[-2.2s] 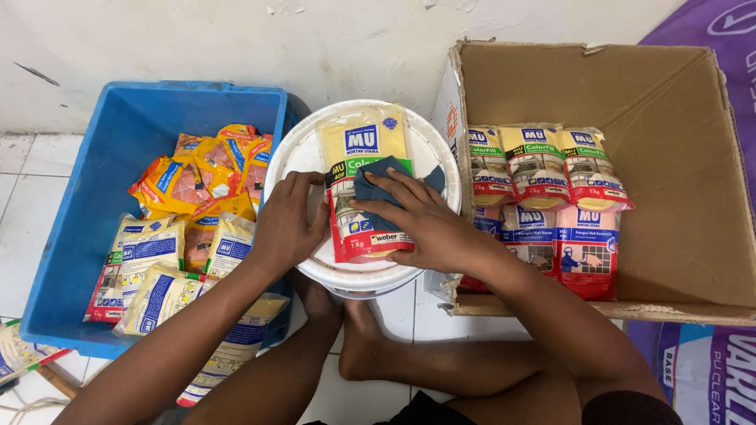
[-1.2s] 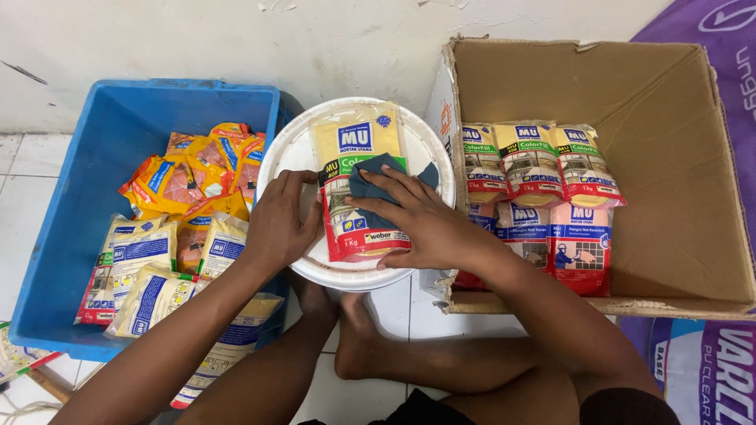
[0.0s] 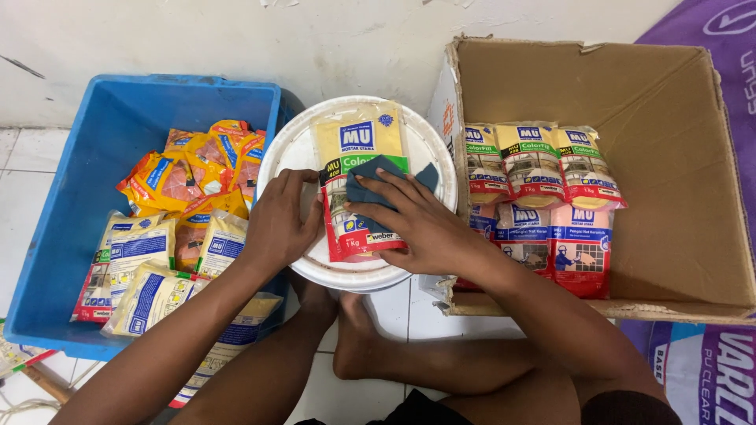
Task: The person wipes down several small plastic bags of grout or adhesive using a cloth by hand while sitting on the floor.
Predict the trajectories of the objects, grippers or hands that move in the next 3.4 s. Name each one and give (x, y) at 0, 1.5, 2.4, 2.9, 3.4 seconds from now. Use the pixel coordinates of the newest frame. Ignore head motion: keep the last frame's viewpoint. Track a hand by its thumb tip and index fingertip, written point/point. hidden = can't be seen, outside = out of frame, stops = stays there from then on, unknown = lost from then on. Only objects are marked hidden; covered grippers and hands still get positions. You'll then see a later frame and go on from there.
dark blue-grey cloth: (385, 191) (380, 188) (378, 191) (379, 195) (374, 234)
right hand: (385, 251)/(348, 207) (363, 260)/(342, 209) (371, 256)/(343, 210) (371, 283)/(345, 219) (367, 304)/(340, 281)

